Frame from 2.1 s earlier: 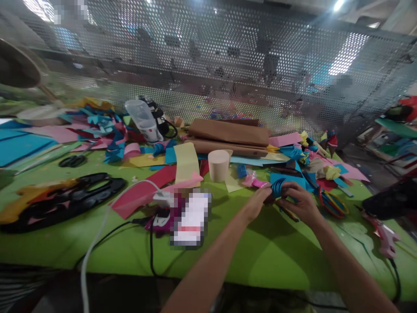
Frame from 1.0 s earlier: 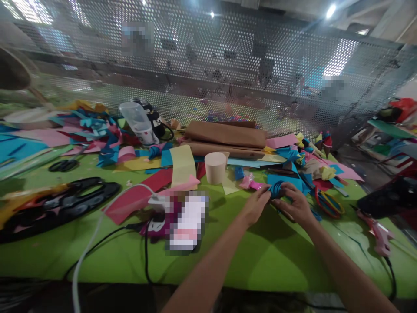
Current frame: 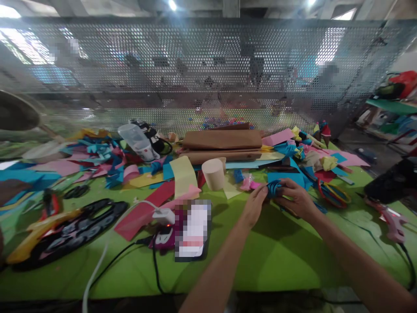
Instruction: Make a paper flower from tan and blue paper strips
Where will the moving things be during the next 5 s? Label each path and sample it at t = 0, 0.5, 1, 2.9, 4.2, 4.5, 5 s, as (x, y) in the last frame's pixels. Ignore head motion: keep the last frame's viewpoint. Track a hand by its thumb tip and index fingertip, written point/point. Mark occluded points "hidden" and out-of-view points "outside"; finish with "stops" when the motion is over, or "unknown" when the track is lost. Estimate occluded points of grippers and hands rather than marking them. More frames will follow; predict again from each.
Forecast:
left hand: (268, 186)/(273, 186) (268, 189)/(271, 186) (267, 188)/(272, 186) (264, 186)/(270, 190) (264, 188)/(271, 189) (264, 187)/(272, 193) (262, 184)/(271, 195)

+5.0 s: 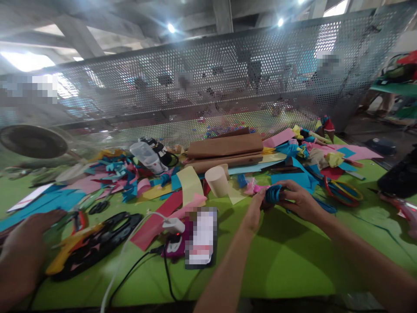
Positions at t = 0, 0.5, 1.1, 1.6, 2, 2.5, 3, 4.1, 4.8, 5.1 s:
blue paper flower piece: (274, 194) (275, 193) (276, 192) (277, 191) (276, 190) (279, 186) (273, 213) (274, 220) stops
small brown paper roll: (267, 204) (266, 203) (267, 202) (267, 198) (268, 196) (270, 196) (259, 190) (265, 194) (274, 196) (278, 198)
pink hot glue gun: (408, 212) (408, 212) (408, 212) (408, 212) (408, 212) (408, 212) (408, 212) (408, 212) outside outside
right hand: (278, 201)/(274, 201) (278, 201)/(272, 198) (279, 200)/(273, 196) (279, 199)/(274, 196) (279, 198)/(273, 195) (281, 195)/(282, 195) (284, 213)/(279, 212) (294, 199)/(284, 191) outside unknown

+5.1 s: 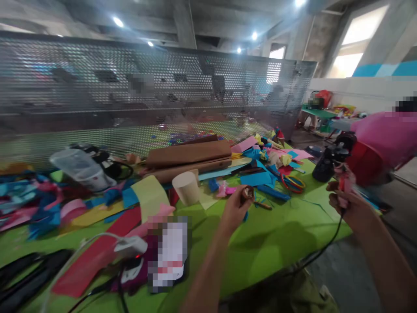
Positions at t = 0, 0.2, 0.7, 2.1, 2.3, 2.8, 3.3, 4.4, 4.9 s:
pink hot glue gun: (336, 183) (333, 178) (286, 191) (284, 195) (286, 195) (284, 195) stops
left hand: (253, 198)/(252, 191) (253, 198)/(251, 192) (254, 200)/(252, 199) stops

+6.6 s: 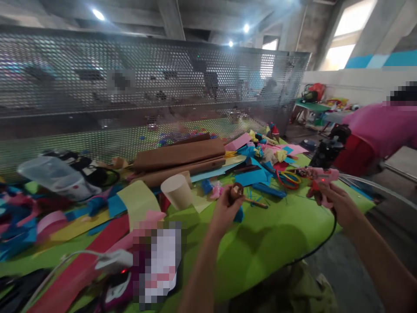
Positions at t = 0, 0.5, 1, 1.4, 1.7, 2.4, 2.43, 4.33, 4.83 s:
blue paper flower piece: (239, 215) (239, 215) (239, 215) (239, 215) (242, 202) (239, 191) (239, 190) (238, 187) (237, 188)
small brown paper roll: (236, 191) (225, 188) (222, 191) (220, 191) (220, 190) (224, 191) (223, 191) (237, 196) hidden
left hand: (243, 196)/(238, 190) (233, 192)/(230, 186) (230, 194)/(227, 188) (229, 195)/(227, 191) (231, 193)/(228, 191) (240, 195)/(233, 191) (241, 195)/(233, 191) (236, 192)/(240, 203) unknown

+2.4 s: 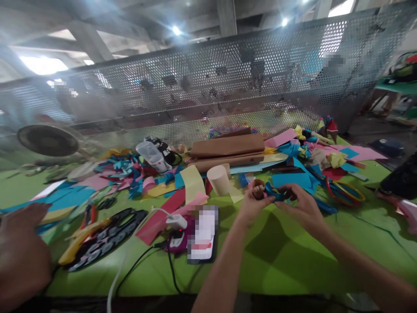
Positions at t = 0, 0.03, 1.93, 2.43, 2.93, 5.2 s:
blue paper flower piece: (275, 193) (275, 193) (274, 189) (273, 190) (273, 189) (269, 186)
small brown paper roll: (259, 190) (259, 189) (272, 198) hidden hidden hidden
left hand: (276, 198)/(268, 191) (276, 198)/(269, 191) (272, 193)/(274, 206) unknown
right hand: (278, 201)/(280, 193) (278, 201)/(280, 194) (279, 196)/(275, 202) (279, 197)/(272, 201) (276, 197)/(274, 207) (270, 192)/(268, 195)

